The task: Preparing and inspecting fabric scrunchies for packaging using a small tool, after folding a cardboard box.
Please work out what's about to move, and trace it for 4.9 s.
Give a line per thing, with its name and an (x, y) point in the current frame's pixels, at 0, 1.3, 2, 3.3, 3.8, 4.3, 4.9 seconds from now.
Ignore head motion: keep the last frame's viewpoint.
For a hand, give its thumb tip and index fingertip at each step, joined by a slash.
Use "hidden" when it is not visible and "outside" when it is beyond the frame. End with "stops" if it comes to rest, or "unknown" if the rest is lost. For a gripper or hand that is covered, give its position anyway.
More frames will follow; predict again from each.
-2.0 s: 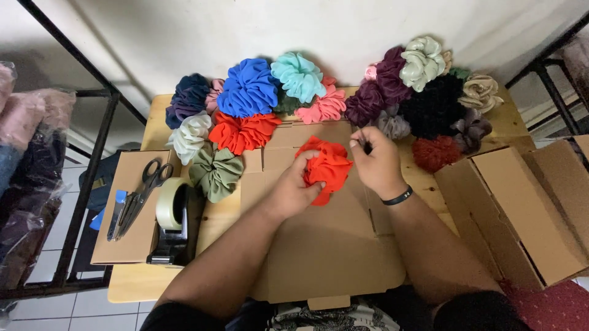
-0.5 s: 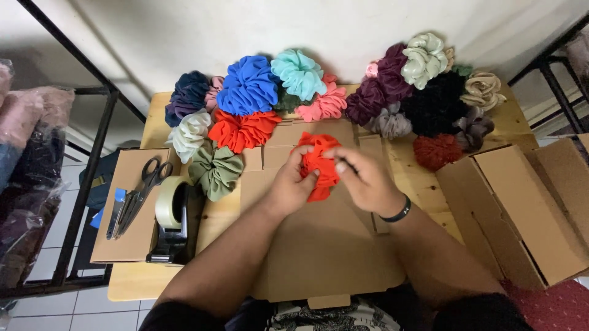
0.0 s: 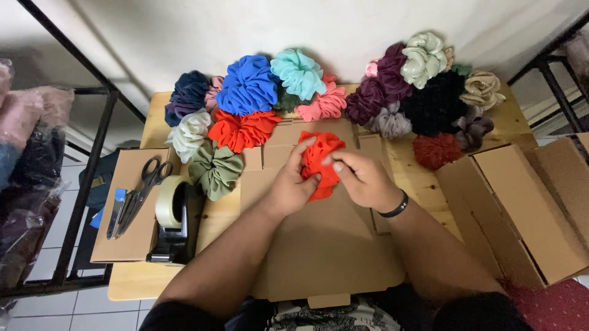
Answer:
left hand: (320, 176)/(316, 139) (319, 176)/(328, 159) (319, 177)/(318, 142) (318, 175)/(322, 166) (315, 177)/(322, 165) (316, 180)/(321, 173) (316, 179)/(323, 159)
right hand: (337, 162)/(326, 160) (338, 160)/(333, 170) (329, 168)/(321, 166) (332, 154)/(329, 148) (332, 157)/(327, 155) (327, 162)/(322, 164) (331, 165)/(326, 163)

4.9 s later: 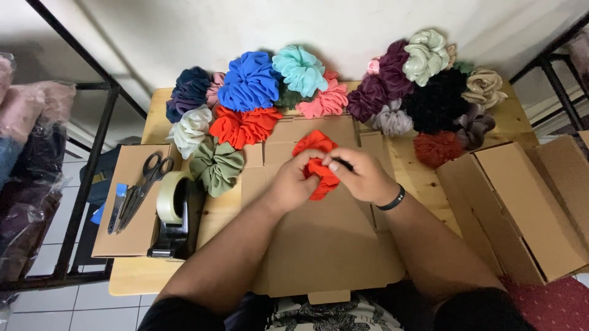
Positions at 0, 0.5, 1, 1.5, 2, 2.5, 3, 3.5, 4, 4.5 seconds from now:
bright red-orange scrunchie: (318, 164) (321, 166) (321, 166) (323, 167) (321, 162) (323, 166) (324, 164) (324, 165) (321, 162) (314, 176)
small black thread snips: (343, 164) (345, 157) (344, 160) (351, 152) (346, 156) (353, 157) (345, 163) (351, 154) (351, 157) (338, 167)
left hand: (317, 176)/(324, 157) (319, 180)/(326, 167) (321, 176)/(318, 140) (321, 180)/(327, 165) (322, 182)/(328, 169) (324, 182)/(330, 167) (323, 186)/(327, 175) (324, 188)/(329, 178) (325, 184)/(328, 162) (303, 162)/(309, 149)
right hand: (332, 163)/(327, 161) (334, 151)/(329, 155) (330, 154)/(327, 148) (340, 146)/(334, 148) (333, 151)/(329, 144) (342, 148)/(333, 157) (335, 155)/(327, 161) (333, 154)/(336, 144) (340, 154)/(332, 150) (325, 179)/(324, 163)

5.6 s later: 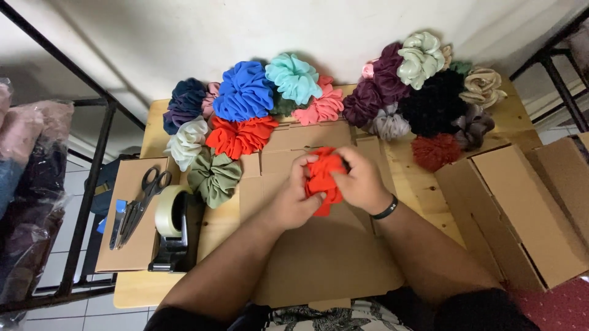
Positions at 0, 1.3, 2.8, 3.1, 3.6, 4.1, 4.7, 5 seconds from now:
bright red-orange scrunchie: (324, 178) (313, 165) (318, 172) (316, 169) (314, 165) (306, 162) (312, 163) (307, 159)
small black thread snips: (344, 165) (334, 177) (339, 170) (343, 166) (338, 164) (336, 171) (344, 163) (334, 187)
left hand: (323, 193)/(318, 161) (317, 183)/(324, 157) (310, 178)/(319, 177) (318, 177)/(325, 167) (317, 176)/(323, 171) (294, 156)/(309, 143) (336, 187)/(338, 167) (308, 163)/(322, 158)
right hand: (331, 164)/(329, 158) (325, 168)/(313, 171) (328, 171)/(328, 163) (327, 167)/(333, 152) (326, 163)/(327, 150) (326, 168)/(322, 161) (331, 159)/(330, 151) (321, 178)/(313, 182)

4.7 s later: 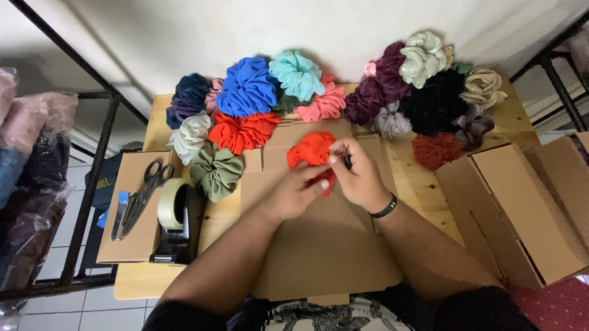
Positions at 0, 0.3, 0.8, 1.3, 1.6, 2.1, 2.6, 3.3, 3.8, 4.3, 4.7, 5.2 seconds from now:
bright red-orange scrunchie: (314, 158) (309, 154) (314, 158) (304, 151) (306, 151) (315, 151) (306, 146) (309, 150) (301, 146) stops
small black thread snips: (346, 158) (335, 182) (333, 169) (328, 178) (338, 164) (341, 157) (343, 152) (337, 165) (341, 152) (343, 158) (344, 155) (323, 170)
left hand: (338, 182)/(339, 163) (311, 158)/(324, 154) (306, 160)/(313, 147) (306, 158)/(315, 146) (288, 151)/(302, 137) (314, 176)/(320, 169) (314, 169)/(313, 145) (311, 170)/(313, 159) (305, 164)/(311, 145) (292, 154)/(300, 142) stops
right hand: (333, 155)/(332, 146) (322, 173)/(314, 178) (324, 171)/(325, 166) (317, 180)/(311, 171) (327, 160)/(323, 160) (327, 160)/(330, 160) (345, 152)/(329, 152) (325, 164)/(324, 163) (335, 155)/(325, 145) (342, 167)/(329, 148) (338, 159)/(339, 146) (327, 159)/(320, 176)

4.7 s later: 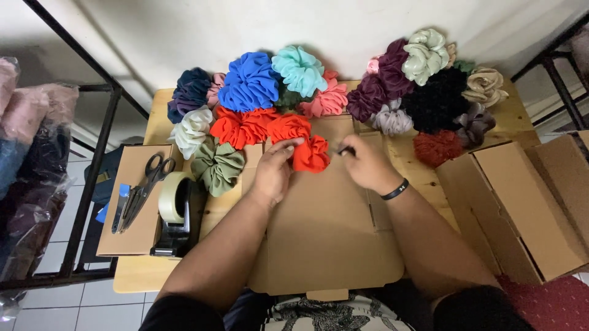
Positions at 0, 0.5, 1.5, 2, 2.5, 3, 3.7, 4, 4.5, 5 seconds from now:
small black thread snips: (346, 151) (325, 165) (322, 172) (322, 179) (335, 161) (341, 148) (341, 161) (338, 159) (348, 142) (344, 159)
left hand: (293, 149)/(301, 139) (295, 148)/(304, 140) (295, 149)/(307, 144) (295, 147)/(308, 144) (300, 149)/(316, 143) (322, 172)/(326, 155) (296, 147)/(312, 140) (313, 168)/(318, 159) (321, 172)/(326, 151) (289, 144)/(305, 134)
right hand: (340, 155)/(341, 142) (329, 154)/(322, 171) (315, 166)/(310, 174) (312, 177)/(305, 181) (325, 164)/(326, 158) (339, 152)/(330, 147) (323, 168)/(327, 150) (330, 159)/(332, 163) (348, 140)/(335, 146) (331, 154)/(327, 157)

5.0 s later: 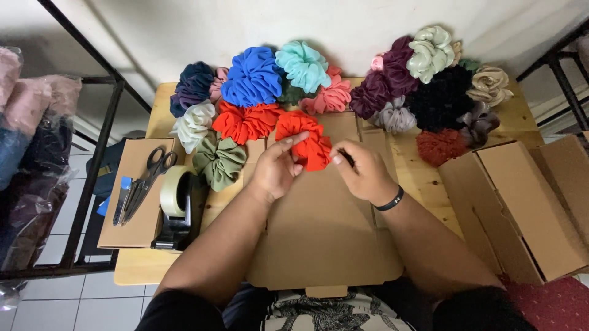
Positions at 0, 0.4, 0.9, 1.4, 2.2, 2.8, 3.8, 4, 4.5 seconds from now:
bright red-orange scrunchie: (305, 140) (319, 143) (305, 138) (311, 159) (322, 177) (318, 171) (316, 231) (319, 239) (317, 227)
small black thread snips: (346, 156) (347, 148) (333, 163) (344, 151) (355, 146) (338, 158) hidden hidden (350, 220)
left hand: (291, 141)/(308, 130) (318, 175)/(323, 171) (304, 150)/(316, 142) (311, 153)/(314, 139) (333, 191)/(332, 166) (326, 195)/(308, 163) (303, 225)/(307, 218) (314, 251)/(312, 220) (301, 224)/(308, 205)
right hand: (334, 151)/(330, 154) (336, 152)/(339, 160) (325, 160)/(318, 160) (327, 157)/(330, 131) (338, 154)/(341, 134) (330, 167)/(332, 163) (321, 235)/(314, 217) (326, 242)/(330, 237) (322, 221)/(328, 208)

